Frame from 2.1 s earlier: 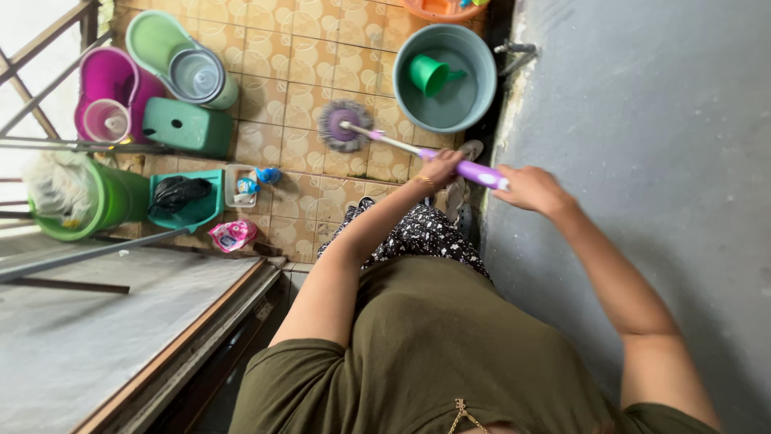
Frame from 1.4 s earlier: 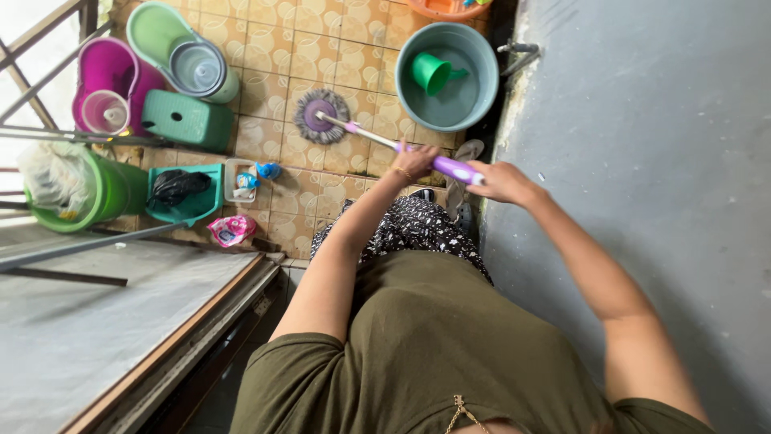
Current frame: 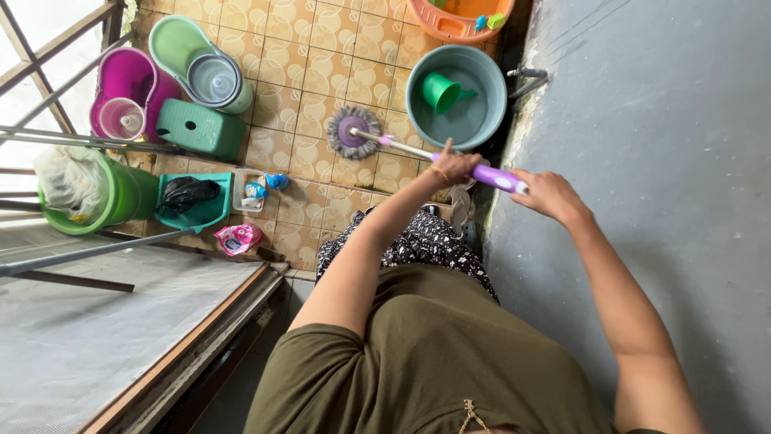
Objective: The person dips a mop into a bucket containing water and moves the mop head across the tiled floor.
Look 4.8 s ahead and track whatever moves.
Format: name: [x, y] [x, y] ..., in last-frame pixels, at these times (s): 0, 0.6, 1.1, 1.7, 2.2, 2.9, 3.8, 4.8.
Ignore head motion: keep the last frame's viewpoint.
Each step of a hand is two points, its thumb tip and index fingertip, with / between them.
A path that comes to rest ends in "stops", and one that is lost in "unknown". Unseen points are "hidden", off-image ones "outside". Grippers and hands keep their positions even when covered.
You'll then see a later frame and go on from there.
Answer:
purple spin mop: [419, 152] [356, 127] [416, 148] [340, 84] [361, 80] [380, 76] [406, 102] [302, 75]
left hand: [469, 182]/[476, 163] [405, 155]/[406, 150] [461, 174]/[470, 169] [391, 116]/[392, 107] [434, 109]/[437, 100] [442, 115]/[441, 105] [480, 119]/[480, 101] [354, 86]/[356, 80]
right hand: [513, 198]/[511, 174] [425, 191]/[430, 178] [485, 205]/[490, 188] [410, 141]/[410, 111] [458, 127]/[450, 95] [463, 142]/[458, 108] [523, 129]/[499, 97] [385, 109]/[367, 90]

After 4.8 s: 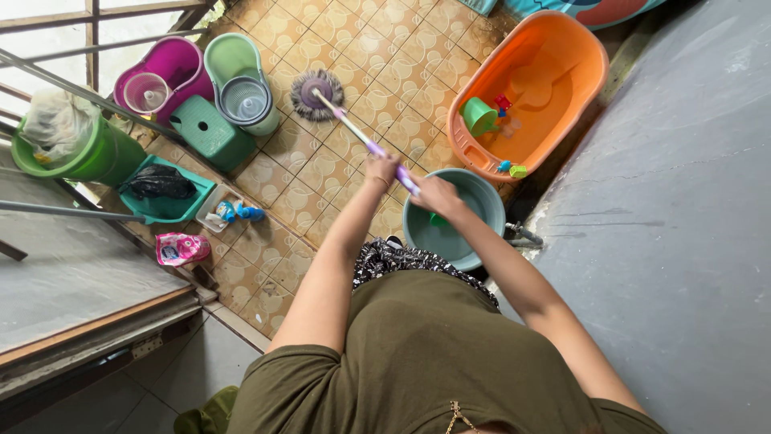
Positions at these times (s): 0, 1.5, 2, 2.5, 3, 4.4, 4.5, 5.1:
purple spin mop: [358, 133] [396, 145] [469, 191] [447, 106] [384, 71] [401, 176] [388, 165] [352, 126]
left hand: [396, 162]/[400, 157] [438, 194]/[444, 177] [496, 258]/[518, 246] [462, 162]/[472, 158] [401, 122]/[407, 118] [459, 229]/[467, 218] [445, 210]/[446, 207] [400, 172]/[399, 161]
right hand: [414, 195]/[406, 172] [446, 213]/[450, 186] [512, 274]/[525, 254] [451, 186]/[464, 174] [399, 147]/[410, 130] [476, 249]/[481, 223] [454, 236]/[459, 212] [411, 198]/[415, 184]

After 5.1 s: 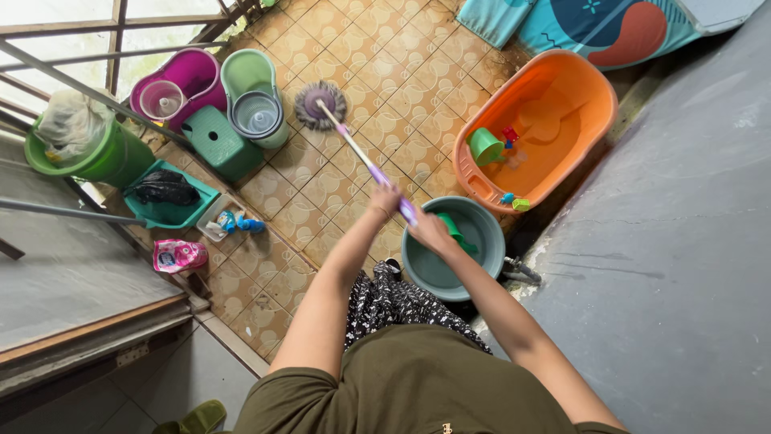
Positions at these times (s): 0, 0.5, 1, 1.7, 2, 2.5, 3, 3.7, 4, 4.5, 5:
purple spin mop: [358, 149] [434, 212] [378, 154] [436, 193] [452, 215] [408, 146] [443, 183] [459, 184] [439, 126] [461, 192] [469, 219]
left hand: [401, 198]/[402, 187] [482, 275]/[487, 265] [416, 205]/[422, 200] [482, 250]/[491, 238] [492, 275]/[504, 266] [433, 194]/[440, 190] [475, 248]/[489, 237] [476, 253]/[492, 242] [453, 176]/[460, 173] [487, 269]/[498, 253] [494, 285]/[509, 270]
right hand: [410, 225]/[416, 211] [502, 306]/[510, 277] [420, 235]/[431, 223] [498, 277]/[509, 261] [511, 306]/[524, 289] [425, 222]/[438, 215] [480, 273]/[496, 269] [485, 271]/[497, 265] [441, 201]/[456, 199] [487, 293]/[502, 280] [514, 307]/[526, 295]

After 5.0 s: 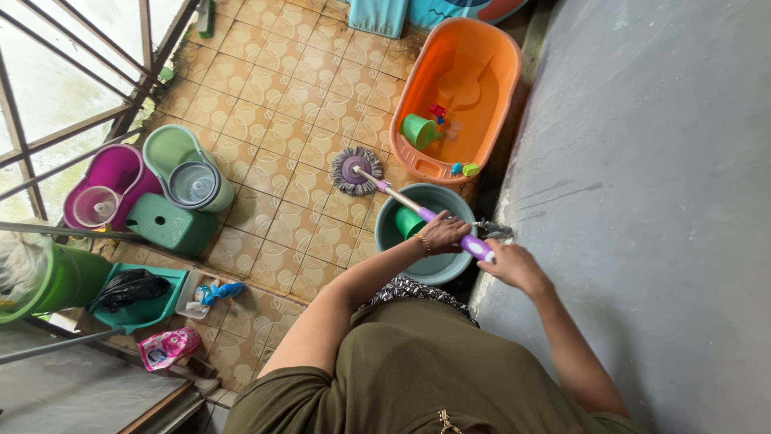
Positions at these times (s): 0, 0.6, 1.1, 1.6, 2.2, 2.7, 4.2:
purple spin mop: [411, 205] [347, 151] [380, 204] [379, 211] [316, 170] [378, 204] [380, 221]
left hand: [461, 253]/[467, 234] [385, 195]/[388, 188] [434, 243]/[438, 226] [435, 243]/[439, 232] [362, 204]/[365, 195] [438, 229]/[444, 218] [457, 253]/[459, 241]
right hand: [481, 265]/[487, 249] [387, 228]/[395, 208] [455, 266]/[455, 243] [454, 261]/[451, 230] [369, 231]/[370, 202] [461, 244]/[454, 211] [483, 276]/[472, 243]

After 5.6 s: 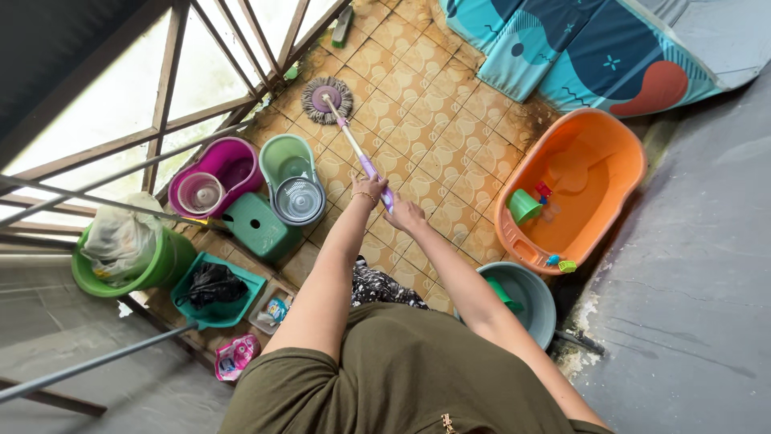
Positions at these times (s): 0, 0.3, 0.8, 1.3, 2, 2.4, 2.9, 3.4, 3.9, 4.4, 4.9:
purple spin mop: [353, 142] [371, 163] [428, 224] [375, 152] [426, 194] [426, 187] [399, 126] [451, 195] [456, 182] [440, 133] [462, 208]
left hand: [385, 191]/[392, 179] [409, 210]/[413, 200] [477, 274]/[480, 265] [411, 196]/[414, 191] [465, 250]/[471, 244] [462, 247]/[464, 241] [412, 181]/[421, 168] [478, 257]/[493, 245] [482, 244]/[493, 235] [448, 188]/[456, 183] [492, 278]/[503, 261]
right hand: [385, 215]/[398, 191] [416, 244]/[427, 218] [502, 312]/[508, 280] [420, 232]/[426, 206] [484, 281]/[496, 256] [472, 278]/[485, 259] [411, 206]/[426, 198] [495, 290]/[509, 273] [487, 272]/[499, 259] [444, 213]/[455, 202] [508, 300]/[520, 275]

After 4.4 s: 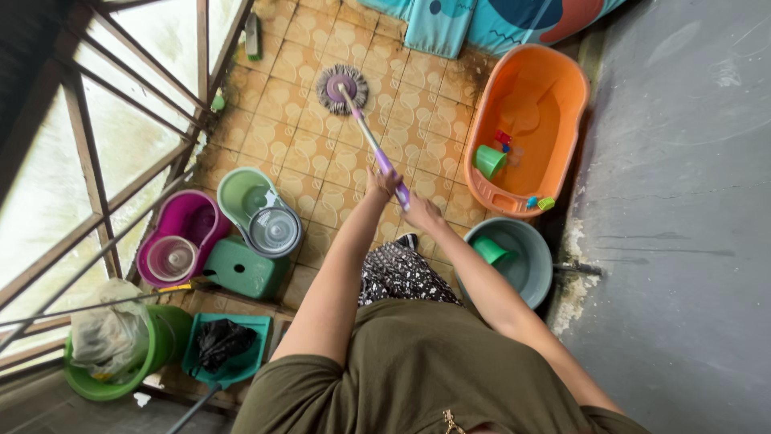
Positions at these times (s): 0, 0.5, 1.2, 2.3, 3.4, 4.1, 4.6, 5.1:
purple spin mop: [367, 135] [415, 201] [386, 168] [437, 248] [425, 224] [394, 185] [379, 177] [463, 234]
left hand: [397, 184]/[404, 175] [471, 255]/[475, 235] [429, 210]/[428, 203] [498, 295]/[500, 283] [481, 271]/[489, 261] [439, 224]/[447, 217] [418, 216]/[430, 203] [516, 271]/[524, 259]
right hand: [401, 211]/[408, 195] [489, 275]/[492, 246] [431, 238]/[438, 213] [528, 329]/[523, 293] [508, 298]/[503, 264] [452, 252]/[450, 222] [429, 246]/[434, 218] [551, 299]/[554, 265]

